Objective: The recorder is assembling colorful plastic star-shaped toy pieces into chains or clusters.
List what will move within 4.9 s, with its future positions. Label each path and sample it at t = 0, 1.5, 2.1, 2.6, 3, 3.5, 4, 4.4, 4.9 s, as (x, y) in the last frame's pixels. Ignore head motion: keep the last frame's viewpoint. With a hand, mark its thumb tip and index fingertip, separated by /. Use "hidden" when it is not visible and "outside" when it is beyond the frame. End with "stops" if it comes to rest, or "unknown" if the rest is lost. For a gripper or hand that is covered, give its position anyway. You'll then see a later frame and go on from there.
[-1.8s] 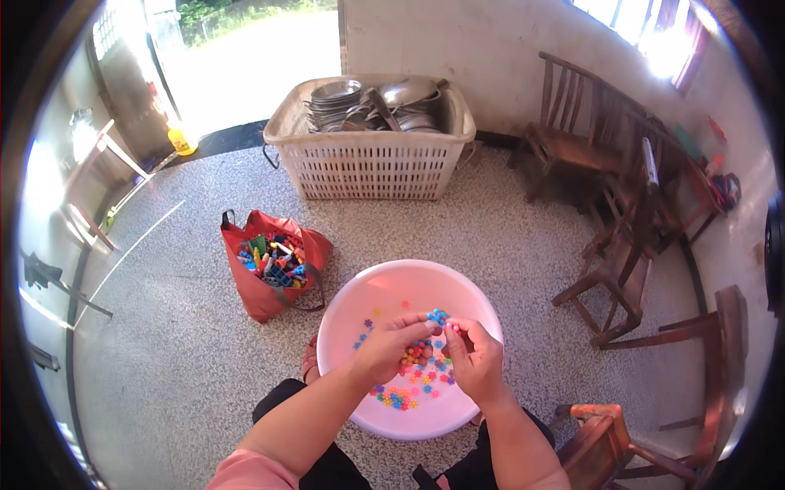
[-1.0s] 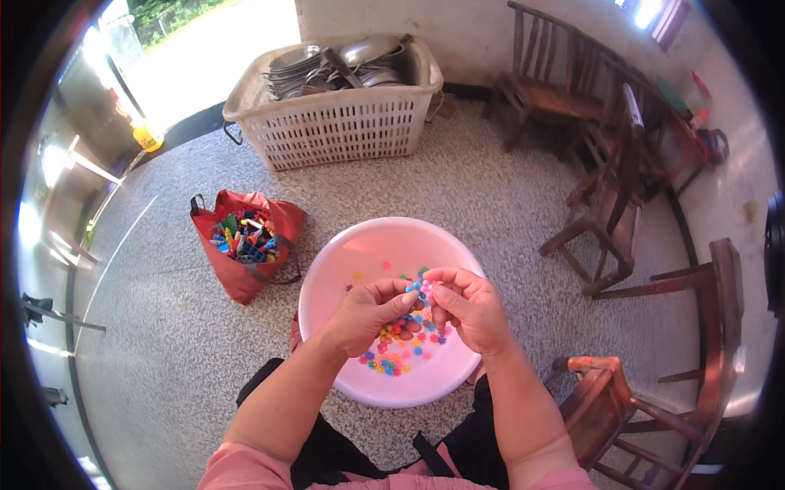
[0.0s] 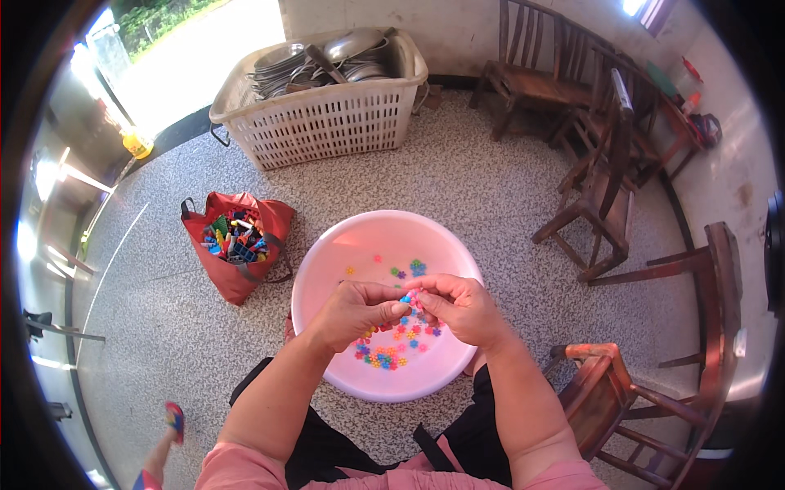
multicolored chain of star pieces: (405, 311) (298, 307) (296, 307) (343, 307) (363, 312) (374, 299) (387, 304) (391, 295) (392, 292)
small bunch of green and blue star pieces: hidden hidden hidden (421, 286) (439, 276) (455, 269) (446, 287) stops
left hand: (406, 307)/(410, 299) (291, 293)/(300, 280) (289, 311)/(297, 290) (337, 294)/(349, 281) (369, 278)/(384, 279) (372, 262)/(393, 272) (399, 295)/(404, 284) (402, 303)/(403, 286) (402, 301)/(404, 281)
right hand: (420, 299)/(409, 289) (435, 324)/(440, 306) (418, 334)/(418, 321) (420, 282)/(416, 271) (440, 254)/(427, 239) (449, 239)/(437, 229) (438, 263)/(426, 257) (421, 280)/(412, 269) (418, 285)/(409, 265)

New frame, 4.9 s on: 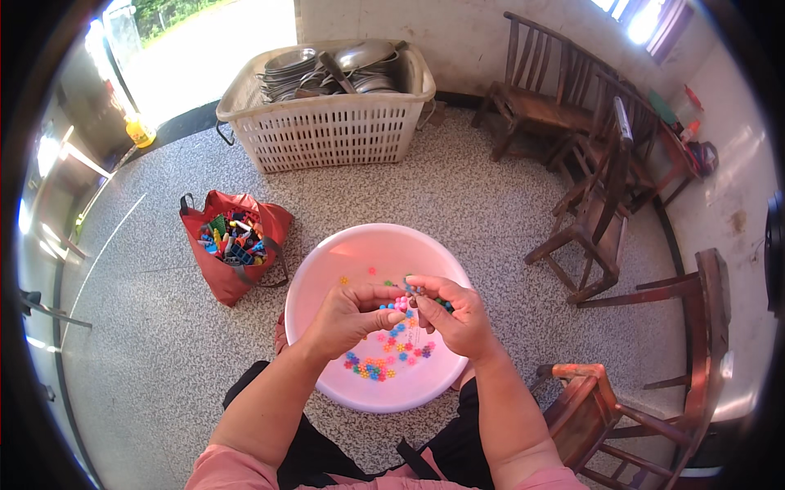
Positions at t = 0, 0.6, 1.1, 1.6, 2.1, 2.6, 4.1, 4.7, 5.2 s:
multicolored chain of star pieces: (392, 306) (393, 306) (391, 305) (373, 318) (373, 317) (376, 327) (391, 312) (390, 308) (368, 326)
small bunch of green and blue star pieces: (444, 305) (436, 310) (430, 315) (442, 292) (437, 295) (438, 297) (412, 304) (406, 301) (442, 292)
left hand: (403, 315)/(404, 296) (403, 314)/(406, 298) (403, 304)/(405, 293) (378, 279)/(399, 287) (378, 279)/(399, 287) (390, 303)/(402, 293) (404, 321)/(406, 299) (405, 314)/(407, 294) (389, 291)/(402, 291)
right hand: (419, 301)/(411, 281) (416, 305)/(408, 286) (420, 297)/(410, 287) (448, 271)/(436, 266) (441, 277)/(433, 269) (441, 281)/(433, 274) (419, 306)/(411, 291) (415, 298)/(406, 289) (450, 274)/(437, 270)

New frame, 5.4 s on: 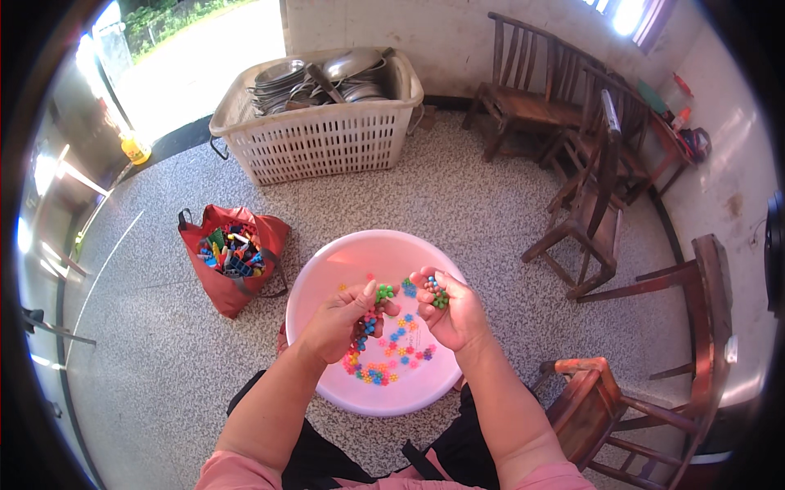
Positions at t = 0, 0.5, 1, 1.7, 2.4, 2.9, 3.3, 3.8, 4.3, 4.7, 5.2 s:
multicolored chain of star pieces: (368, 323) (377, 329) (391, 312) (399, 312) (400, 307) (395, 301) (404, 303) (384, 323) (402, 330) (406, 332) (412, 323)
small bunch of green and blue star pieces: (437, 293) (441, 300) (433, 302) (414, 304) (411, 299) (406, 296) (412, 297) (452, 303) (462, 299) (470, 295) (456, 307)
left hand: (375, 286)/(396, 292) (394, 312)/(402, 302) (396, 322)/(398, 298) (402, 323)/(406, 302) (399, 317)/(404, 297) (396, 313)/(399, 292) (406, 311)/(409, 296) (395, 287)/(406, 300) (410, 299)/(421, 312) (417, 310)/(426, 311) (418, 335)/(425, 313)
right hand: (439, 274)/(428, 271) (446, 273)/(431, 268) (434, 284)/(420, 278) (416, 308)/(410, 293) (417, 305)/(412, 284) (416, 304)/(406, 280) (422, 305)/(412, 281) (454, 291)/(440, 278) (462, 292)/(450, 284) (458, 297)/(452, 285) (446, 318)/(439, 295)

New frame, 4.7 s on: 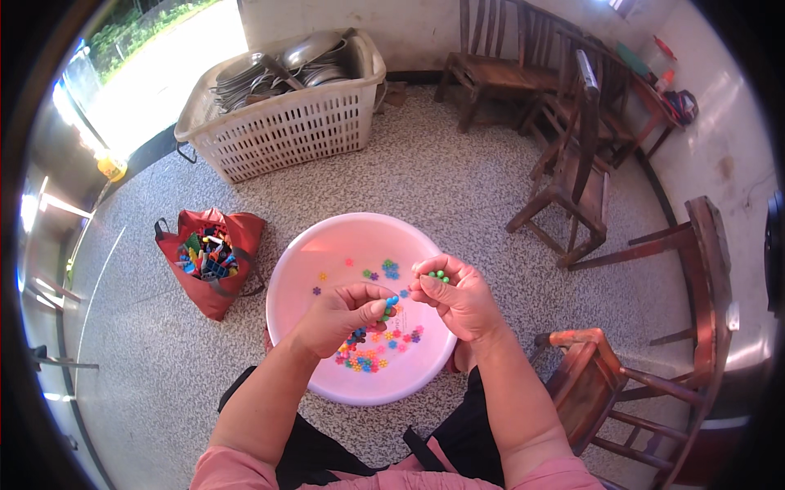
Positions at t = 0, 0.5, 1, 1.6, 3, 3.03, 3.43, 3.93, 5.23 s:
multicolored chain of star pieces: (373, 322) (379, 312) (387, 312) (375, 306) (279, 322) (263, 326) (254, 328) (247, 335) (332, 319)
small bunch of green and blue star pieces: (438, 277) (423, 291) (415, 305) (406, 295) hidden hidden hidden hidden hidden
handful of red, blue and green star pieces: hidden hidden hidden hidden hidden hidden (405, 344) (381, 356) (402, 292)
left hand: (381, 298)/(394, 297) (386, 324)/(393, 299) (390, 322)/(397, 302) (379, 317)/(387, 294) (246, 295)/(275, 294) (235, 301)/(266, 300) (227, 308)/(252, 314) (219, 314)/(248, 321) (349, 289)/(354, 277)
right hand: (425, 280)/(418, 267) (412, 304)/(403, 280) (409, 318)/(399, 297) (399, 308)/(390, 287) (429, 329)/(435, 321) (427, 329)/(433, 321) (402, 349)/(403, 343) (372, 363)/(370, 358) (393, 275)/(393, 276)

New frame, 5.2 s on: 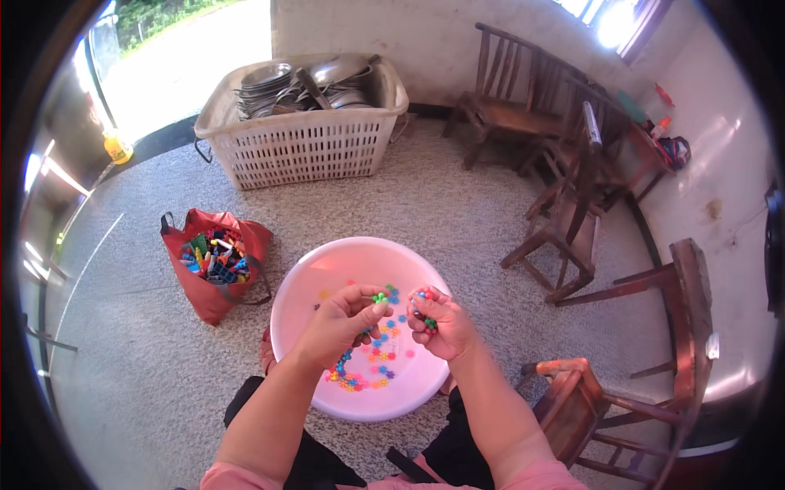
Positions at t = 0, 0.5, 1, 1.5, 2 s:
multicolored chain of star pieces: (362, 333) (393, 306) (390, 307) (376, 304) (378, 305)
handful of red, blue and green star pieces: (426, 312) (436, 300) (435, 303) (419, 304) (422, 297)
left hand: (382, 306)/(384, 296) (400, 317)/(398, 291) (399, 320)/(396, 297) (387, 316)/(382, 296) (391, 317)/(389, 292)
right hand: (419, 297)/(417, 298) (431, 279)/(424, 281) (434, 283)/(421, 281) (415, 284)/(405, 280) (414, 293)/(407, 288)

